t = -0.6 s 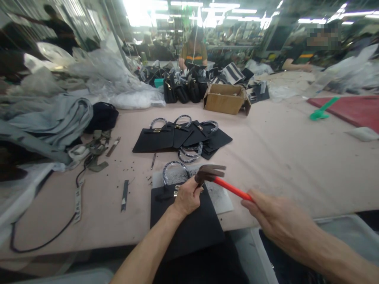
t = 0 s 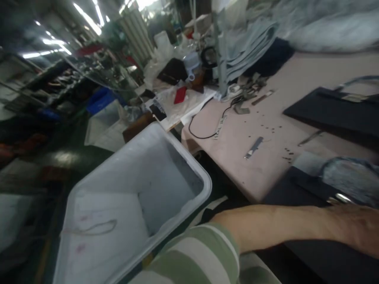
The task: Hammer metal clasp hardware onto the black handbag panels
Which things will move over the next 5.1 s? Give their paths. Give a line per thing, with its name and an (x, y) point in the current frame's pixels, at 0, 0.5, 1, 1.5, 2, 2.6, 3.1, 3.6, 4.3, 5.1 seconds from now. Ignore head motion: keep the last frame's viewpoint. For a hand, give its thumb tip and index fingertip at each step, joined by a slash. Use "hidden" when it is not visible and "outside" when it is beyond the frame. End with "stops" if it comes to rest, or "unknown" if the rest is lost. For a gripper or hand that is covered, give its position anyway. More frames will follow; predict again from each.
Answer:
black handbag panel with handle: (326, 237) (326, 237) (326, 237) (332, 247) (336, 250) (334, 252) (335, 253) (344, 259) (349, 257) (349, 257)
wide pronged metal punch: outside outside (267, 141) (282, 148) stops
flat dark metal punch: (254, 148) (254, 148) (254, 148) (254, 148) (254, 148) (254, 148) (254, 148) (254, 148) (251, 145) (307, 169)

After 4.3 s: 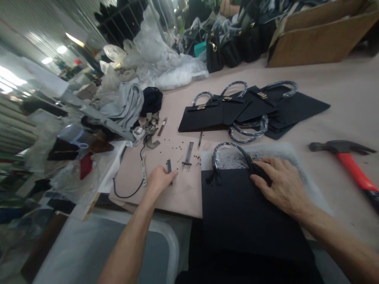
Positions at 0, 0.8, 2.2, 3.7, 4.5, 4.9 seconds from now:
red-handled claw hammer: (364, 180) (364, 180) (364, 180) (364, 193) (363, 203) hidden
flat dark metal punch: (169, 169) (198, 170) (224, 180) (233, 178) stops
left hand: (173, 171)/(167, 176) (205, 172)/(197, 170) (230, 181)/(229, 178) (234, 183)/(237, 181) stops
right hand: (252, 174)/(251, 163) (253, 175)/(251, 165) (252, 176)/(251, 166) (361, 204)/(372, 202) (371, 239)/outside outside

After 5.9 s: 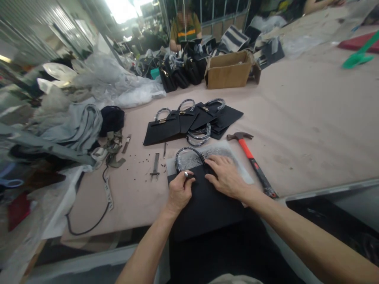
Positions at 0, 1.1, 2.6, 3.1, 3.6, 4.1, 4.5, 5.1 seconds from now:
red-handled claw hammer: (251, 159) (251, 159) hidden (269, 147) (251, 161) (364, 108) (254, 154) (257, 161)
flat dark metal punch: (188, 175) (188, 165) hidden (200, 172) (191, 172) (190, 171) (188, 172) (192, 170)

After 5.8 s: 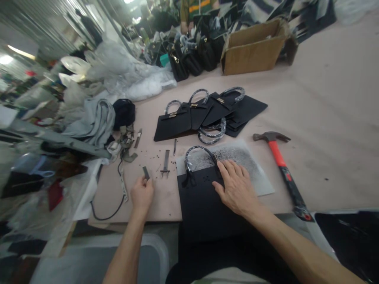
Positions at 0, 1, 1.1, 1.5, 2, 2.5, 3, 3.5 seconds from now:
red-handled claw hammer: (282, 168) (282, 168) (282, 168) (282, 168) (282, 168) (282, 168) (281, 166) (285, 159)
thin metal hole punch: (175, 146) (175, 146) (175, 143) (173, 148) (196, 170) (198, 172) (204, 174) (204, 173)
right hand: (215, 180)/(217, 163) (215, 178)/(217, 162) (215, 179)/(217, 162) (215, 180)/(217, 163) (215, 180)/(217, 163) (216, 181)/(218, 163) (263, 169)/(266, 161) (272, 159)/(273, 171)

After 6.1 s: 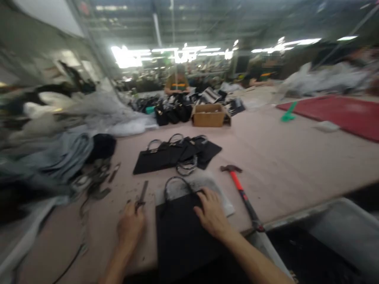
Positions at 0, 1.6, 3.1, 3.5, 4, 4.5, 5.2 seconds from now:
black handbag panel with handle: (152, 161) (152, 161) (190, 230) (190, 230) (192, 228) (187, 227) (187, 227)
right hand: (196, 209)/(195, 196) (202, 199)/(200, 198) (191, 201)/(189, 189) (186, 206)/(184, 196) (189, 204)/(187, 195) stops

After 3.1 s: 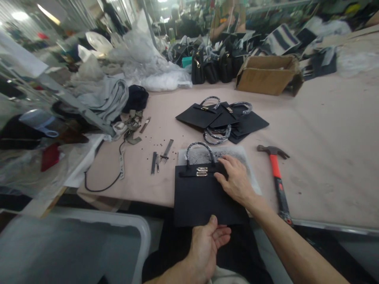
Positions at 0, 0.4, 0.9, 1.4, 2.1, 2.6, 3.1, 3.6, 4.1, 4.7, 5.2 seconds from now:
wide pronged metal punch: (167, 151) (167, 151) (167, 151) (167, 151) (168, 148) (165, 165) (168, 178) (174, 182) (174, 184) (172, 180) (174, 177)
left hand: (213, 215)/(220, 223) (215, 215)/(223, 224) (217, 215)/(226, 225) (161, 169)/(159, 173) (169, 153)/(167, 151) (173, 166)/(171, 165) (177, 177)/(178, 173) (183, 178)/(184, 175) (182, 179)/(184, 176) (182, 178)/(183, 174) (182, 176)/(184, 173)
right hand: (217, 172)/(217, 160) (209, 175)/(209, 164) (213, 173)/(213, 165) stops

